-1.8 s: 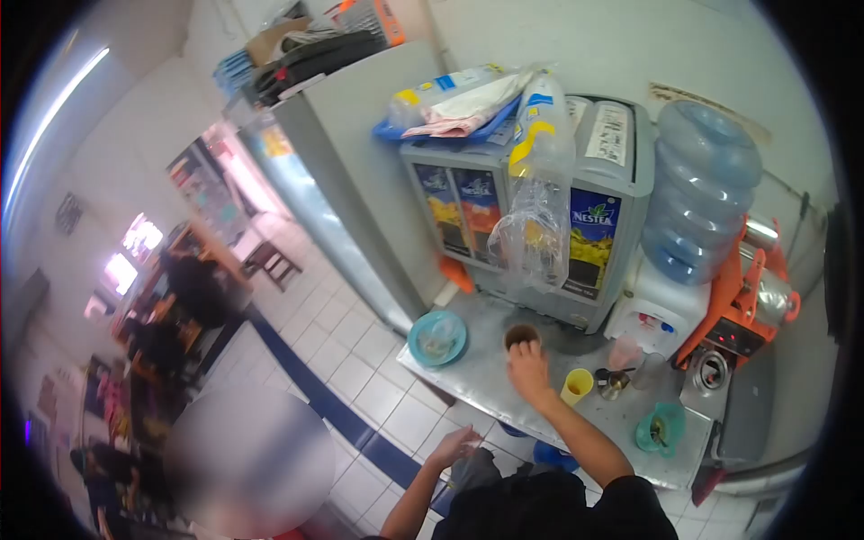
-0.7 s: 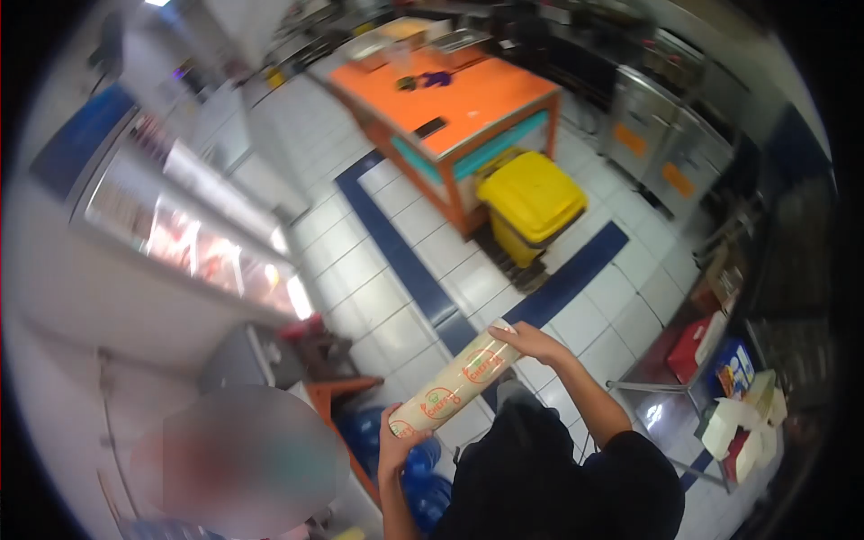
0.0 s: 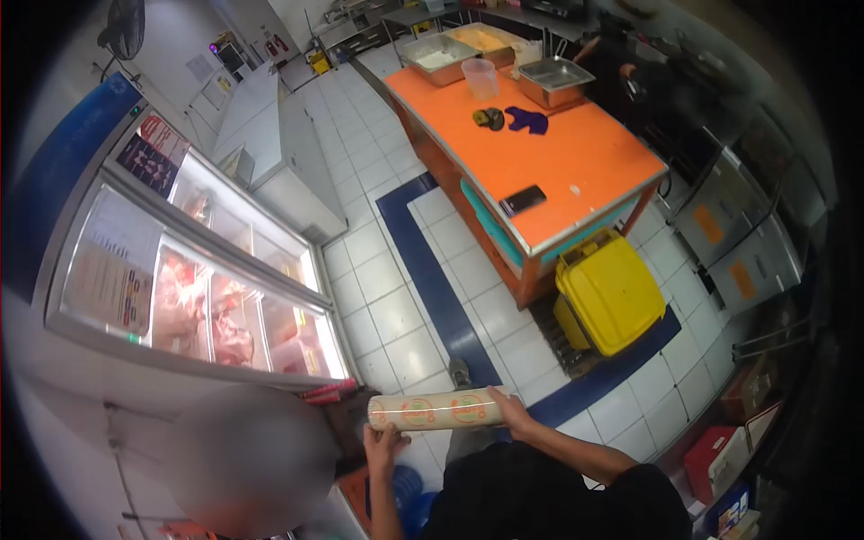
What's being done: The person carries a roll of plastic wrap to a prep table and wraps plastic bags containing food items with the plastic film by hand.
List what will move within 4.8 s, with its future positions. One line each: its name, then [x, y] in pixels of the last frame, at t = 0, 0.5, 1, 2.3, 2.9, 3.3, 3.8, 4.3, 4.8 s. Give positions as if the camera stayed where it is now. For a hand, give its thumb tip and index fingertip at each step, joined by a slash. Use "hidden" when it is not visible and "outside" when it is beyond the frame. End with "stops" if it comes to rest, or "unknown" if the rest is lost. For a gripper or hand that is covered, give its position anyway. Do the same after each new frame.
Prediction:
roll of plastic wrap: [436, 409] [401, 220] [438, 131] [446, 119] [448, 124] stops
rectangular wire mesh tray: hidden hidden [521, 69] [521, 69] [522, 67] [515, 61] [511, 47] [497, 27] [488, 70]
plastic bag of orange crumbs: [528, 55] [528, 55] [528, 55] [528, 55] [527, 62] [521, 56] [517, 40] [505, 19] [496, 59]
plastic bag of white flour: hidden hidden hidden [527, 65] [533, 73] [524, 68] [520, 54] [510, 37] [489, 80]
left hand: [396, 425]/[389, 424] [366, 223]/[363, 218] [416, 127]/[415, 124] [501, 62]/[503, 72] [502, 75]/[508, 75] [496, 70]/[502, 69] [490, 56]/[498, 56] [475, 37]/[486, 37] [458, 75]/[474, 78]
right hand: [493, 388]/[486, 398] [453, 223]/[451, 234] [475, 144]/[469, 153] [459, 126]/[466, 137] [462, 130]/[468, 140] [461, 134]/[471, 144] [462, 132]/[469, 143] [461, 138]/[466, 146] [455, 138]/[458, 150]

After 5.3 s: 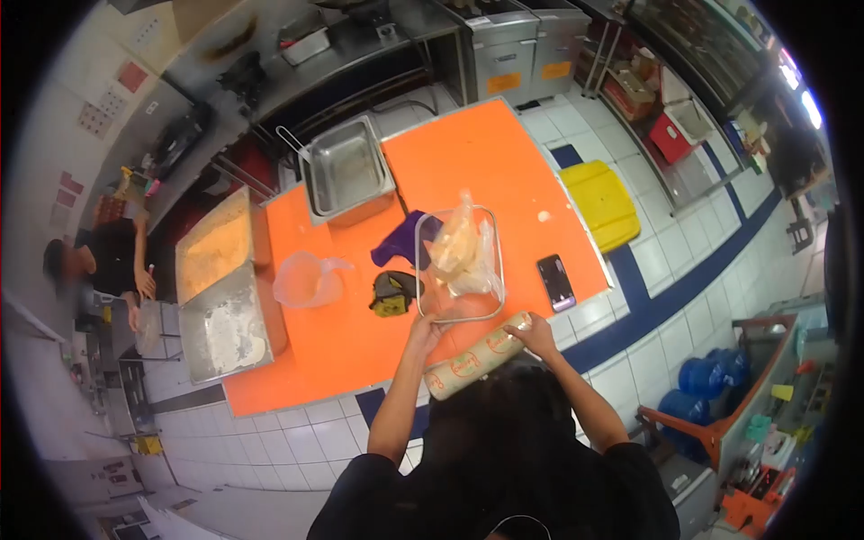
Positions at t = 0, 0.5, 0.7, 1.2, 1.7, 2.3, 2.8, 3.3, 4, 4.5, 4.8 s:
roll of plastic wrap: [478, 358] [483, 358] [483, 354] [489, 331] stops
plastic bag of orange crumbs: [455, 246] [458, 247] [451, 242] [452, 242] [452, 242] [457, 244] [448, 245] [445, 183] [423, 159] [410, 170] [410, 178]
plastic bag of white flour: [478, 274] [458, 284] [442, 278] [437, 275] [437, 275] [456, 280] stops
left hand: [437, 318]/[438, 301] [409, 291]/[407, 278] [387, 276]/[386, 269] [445, 344]/[435, 333] [431, 304]/[411, 280] [442, 311]/[439, 301] [447, 308]/[438, 296] [433, 306]/[423, 293] [410, 368]/[378, 367] [420, 397]/[386, 398] [458, 373]/[429, 359]
right hand: [508, 331]/[522, 321] [511, 326]/[521, 324] [514, 316]/[520, 318] [529, 308]/[534, 302] [463, 288]/[458, 261] [495, 279]/[490, 263] [468, 226]/[465, 222] [448, 143]/[448, 147] [426, 126]/[428, 132] [400, 182]/[401, 177] [464, 210]/[466, 202]

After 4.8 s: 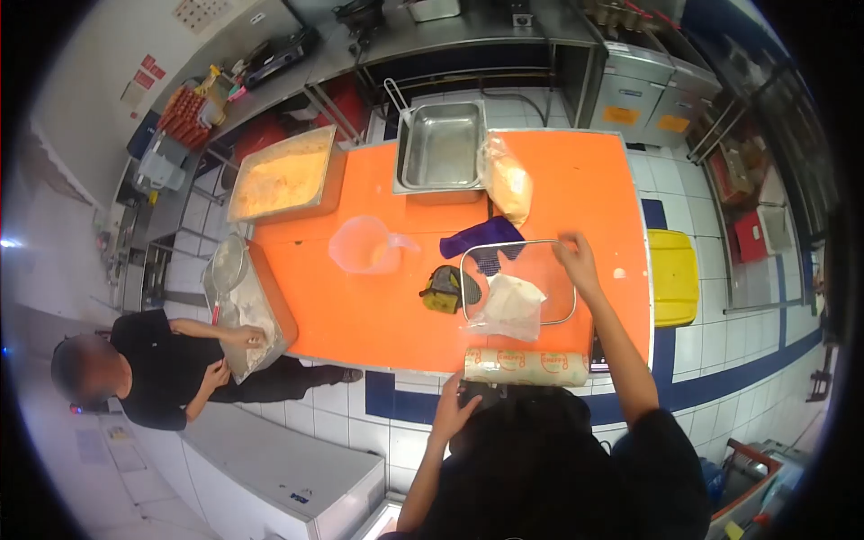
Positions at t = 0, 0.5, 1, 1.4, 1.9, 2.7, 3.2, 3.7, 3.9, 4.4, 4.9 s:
roll of plastic wrap: [525, 366] [525, 366] [525, 366] [525, 366] [525, 366] [530, 327] [526, 325] [525, 327] [524, 328] [525, 337] [525, 341]
rectangular wire mesh tray: [518, 283] [520, 289] [524, 279] [574, 252] [581, 246] stops
plastic bag of white flour: [512, 304] [512, 304] [516, 298] [565, 270] [578, 264] stops
left hand: [481, 397]/[458, 372] [483, 402]/[477, 370] [509, 393]/[498, 366] [489, 369]/[476, 350] [478, 352]/[464, 336] [532, 343]/[532, 319] [533, 338]/[532, 312] [546, 340]/[546, 317] [573, 347]/[573, 335] [575, 350]/[573, 342] [554, 357]/[559, 338]
right hand: [555, 244]/[559, 235] [576, 323]/[584, 310] [574, 285]/[574, 280] [622, 269]/[623, 261] [605, 356]/[606, 343] [580, 340]/[576, 322] [583, 325]/[584, 323] [581, 329]/[584, 328] [579, 331]/[580, 331] [560, 357]/[568, 341] [570, 347]/[569, 346]

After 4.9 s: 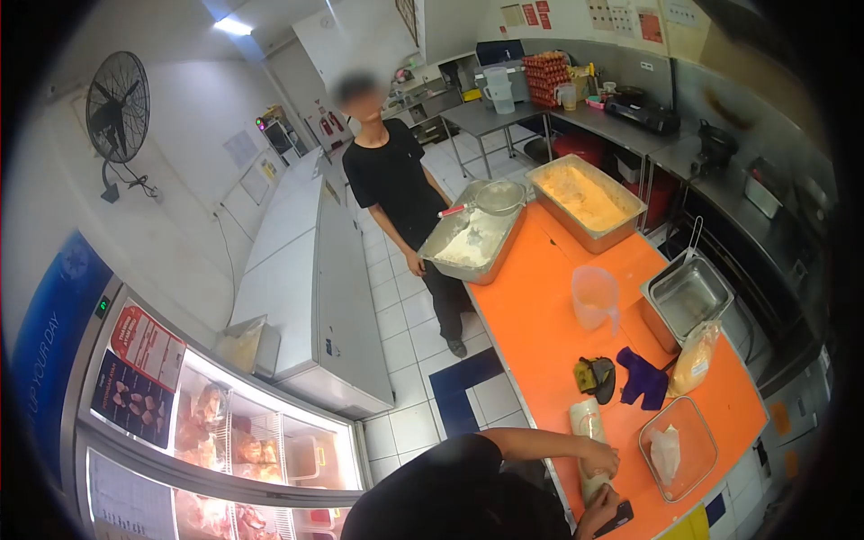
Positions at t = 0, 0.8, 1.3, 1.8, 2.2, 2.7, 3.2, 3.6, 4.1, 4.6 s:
left hand: [590, 481]/[606, 475] [572, 458]/[585, 465] [562, 450]/[577, 456] [547, 438]/[577, 452] [547, 444]/[570, 456] [561, 432]/[576, 434] [563, 429]/[576, 430] [558, 426]/[576, 427] [550, 402]/[566, 421] [554, 405]/[566, 405]
right hand: [604, 487]/[603, 487] [586, 485]/[587, 486] [580, 484]/[582, 485] [584, 482]/[585, 482] [579, 481]/[582, 480] [577, 476]/[581, 474] [576, 477]/[580, 476] [573, 477]/[576, 477] [570, 475]/[574, 473] [575, 471]/[580, 470]

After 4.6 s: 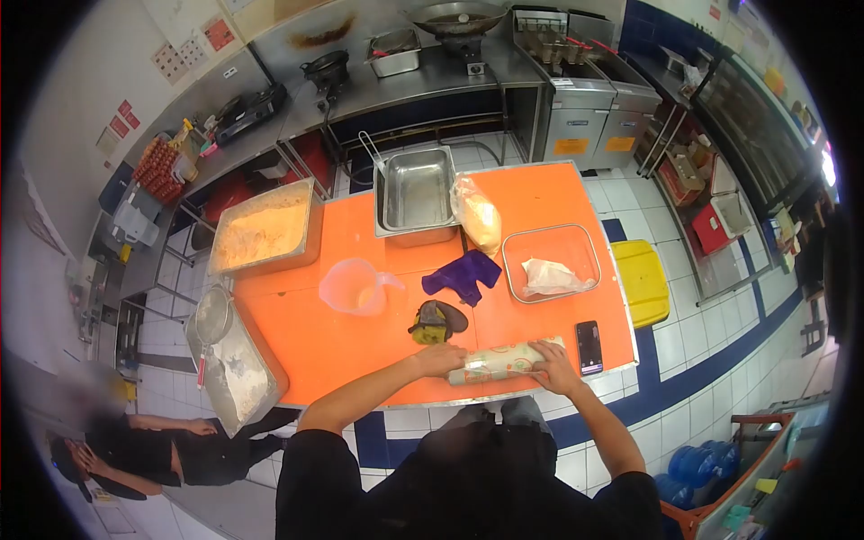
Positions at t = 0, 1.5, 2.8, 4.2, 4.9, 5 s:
left hand: [450, 379]/[455, 367] [463, 379]/[456, 372] [460, 377]/[461, 373] [473, 375]/[473, 366] [490, 344]/[486, 341] [487, 333]/[485, 335]
right hand: [531, 377]/[531, 371] [531, 373]/[533, 367] [579, 352]/[577, 357] [551, 365]/[548, 353] [573, 279]/[574, 276] [574, 271]/[574, 274]

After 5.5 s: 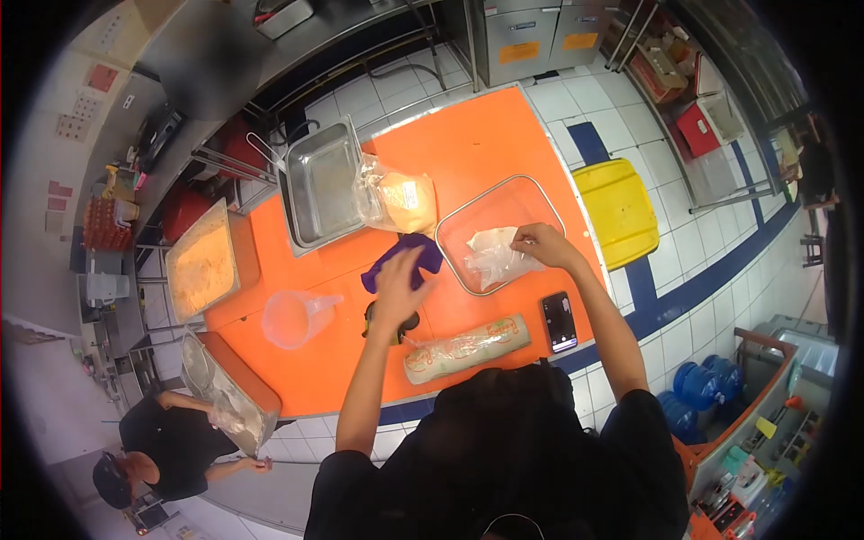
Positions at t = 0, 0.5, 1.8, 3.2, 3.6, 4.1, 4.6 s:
plastic bag of white flour: [497, 254] [502, 253] [500, 268] [507, 264] [513, 262] [510, 258] [503, 253]
left hand: [433, 282]/[421, 253] [494, 271]/[492, 254] [492, 285]/[486, 263] [493, 275]/[496, 256] [497, 259]/[496, 254] [503, 276]/[514, 242] [499, 266]/[509, 238]
right hand: [514, 247]/[518, 246] [515, 270]/[516, 246] [517, 270]/[522, 262] [518, 264]/[520, 262] [519, 277]/[518, 254] [520, 261]/[520, 253] [526, 255]/[527, 243]

